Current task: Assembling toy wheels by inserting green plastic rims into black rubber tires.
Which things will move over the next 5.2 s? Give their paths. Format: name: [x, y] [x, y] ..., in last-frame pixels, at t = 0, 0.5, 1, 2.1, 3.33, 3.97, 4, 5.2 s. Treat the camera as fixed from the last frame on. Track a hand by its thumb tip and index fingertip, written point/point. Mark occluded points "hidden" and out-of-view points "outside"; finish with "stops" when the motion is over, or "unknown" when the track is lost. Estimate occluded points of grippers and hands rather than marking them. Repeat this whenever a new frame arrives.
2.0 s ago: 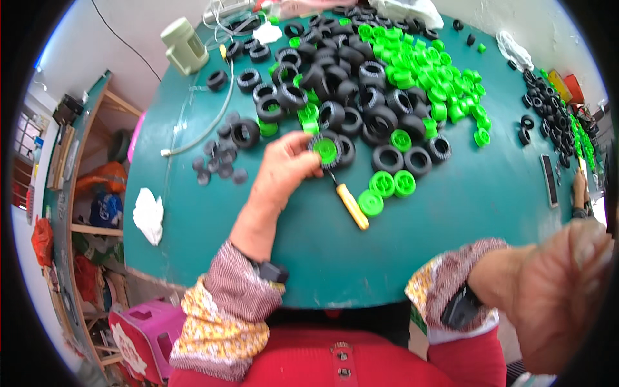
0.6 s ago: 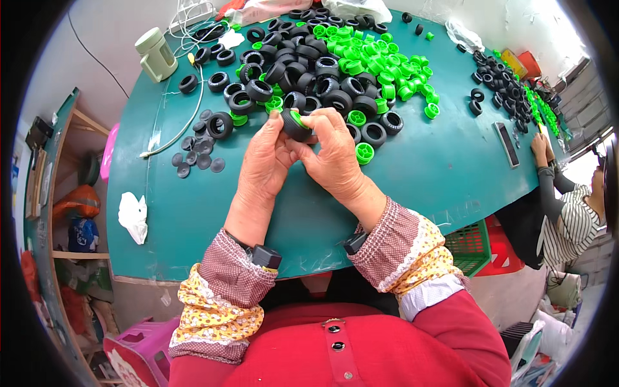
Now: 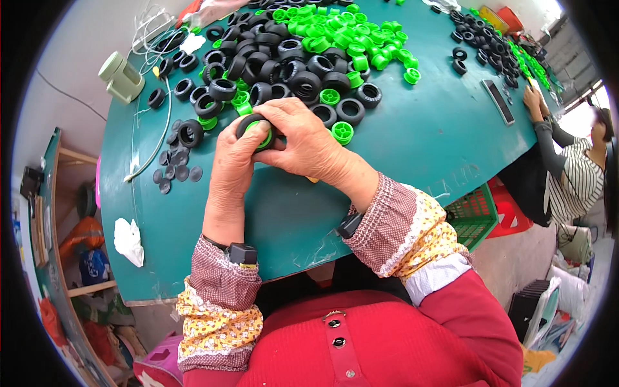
black toy tire with green rim: [255, 132] [198, 133] [214, 136] [232, 135] [240, 134] stops
yellow-handled screwdriver: [311, 178] [285, 146] [284, 112] [271, 142] [272, 141] [273, 141] [273, 142] [275, 138]
left hand: [260, 124]/[267, 117] [190, 123]/[199, 118] [217, 132]/[219, 113] [245, 137]/[243, 115] [251, 139]/[243, 118] [254, 139]/[246, 122] [254, 139]/[247, 122] [257, 136]/[249, 116]
right hand: [260, 155]/[258, 112] [279, 163]/[282, 151] [253, 127]/[249, 120] [257, 135]/[244, 122] [260, 143]/[255, 130] [262, 142]/[246, 122] [261, 141]/[246, 122] [265, 136]/[255, 121]

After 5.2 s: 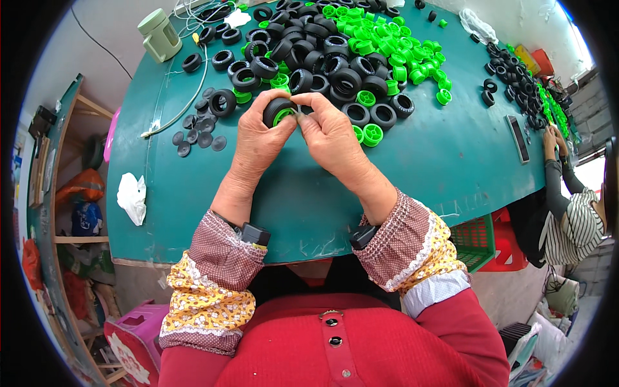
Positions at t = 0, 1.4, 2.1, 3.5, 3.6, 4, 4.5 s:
black toy tire with green rim: [280, 113] [279, 113] [277, 108] [300, 102] [301, 106] [300, 112] [297, 119]
yellow-handled screwdriver: [309, 123] [308, 125] [305, 126] [437, 137] stops
left hand: [292, 117]/[289, 96] [290, 115]/[286, 98] [281, 113]/[278, 93] [299, 110]/[300, 99] [300, 112]/[302, 104] [299, 114]/[301, 107] [314, 130]/[312, 121]
right hand: [302, 119]/[294, 102] [303, 118]/[298, 102] [303, 121]/[299, 101] [311, 96]/[303, 93] [310, 97]/[303, 96] [310, 103]/[305, 102] [299, 109]/[291, 107]

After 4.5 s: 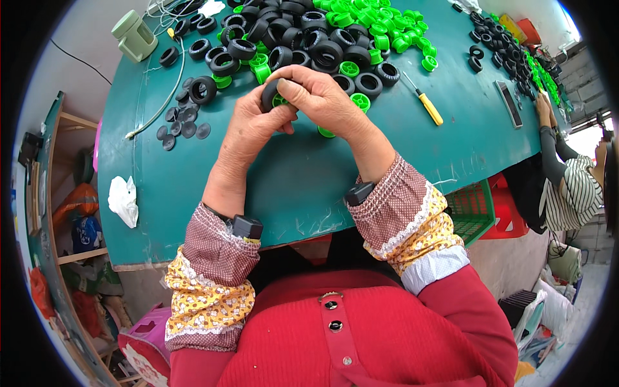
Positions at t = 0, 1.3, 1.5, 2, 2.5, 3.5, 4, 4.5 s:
black toy tire with green rim: [278, 97] [275, 94] [271, 89] [284, 80] [285, 95] [284, 92] [281, 99] [280, 92]
left hand: [296, 106]/[294, 98] [296, 98]/[297, 96] [287, 91]/[293, 89] [276, 85]/[282, 79] [303, 103]/[301, 98] [297, 97]/[294, 84] [301, 104]/[303, 108] [282, 95]/[291, 88]
right hand: [278, 86]/[270, 86] [279, 76]/[268, 83] [286, 69]/[272, 76] [293, 66]/[279, 67] [286, 74]/[276, 81] [290, 78]/[282, 75] [278, 85]/[271, 82] [295, 72]/[281, 83]

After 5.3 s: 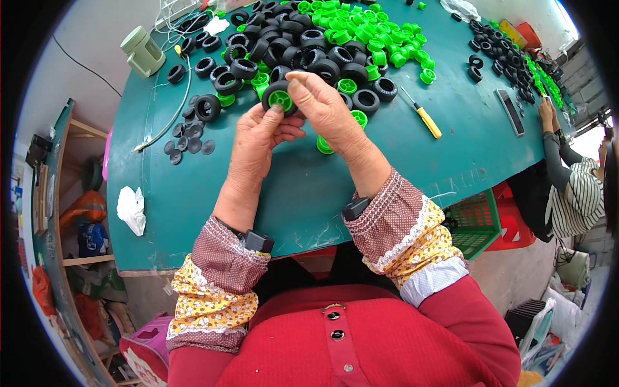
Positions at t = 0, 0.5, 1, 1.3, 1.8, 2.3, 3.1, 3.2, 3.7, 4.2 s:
black toy tire with green rim: [280, 99] [283, 103] [280, 98] [281, 109] [273, 122] [271, 107] [272, 105] [270, 107] [282, 109] [283, 116]
left hand: [284, 106]/[292, 109] [280, 103]/[286, 102] [273, 98]/[286, 103] [243, 90]/[280, 95] [251, 97]/[270, 99] [276, 111]/[278, 99] [284, 110]/[287, 101] [280, 110]/[285, 105] [290, 113]/[293, 106] [300, 122]/[294, 103]
right hand: [290, 84]/[282, 90] [289, 88]/[276, 94] [285, 98]/[281, 79] [273, 138]/[273, 92] [265, 152]/[266, 106] [277, 114]/[270, 91] [291, 89]/[274, 95] [289, 88]/[275, 94] [292, 87]/[276, 99] [278, 98]/[271, 101]

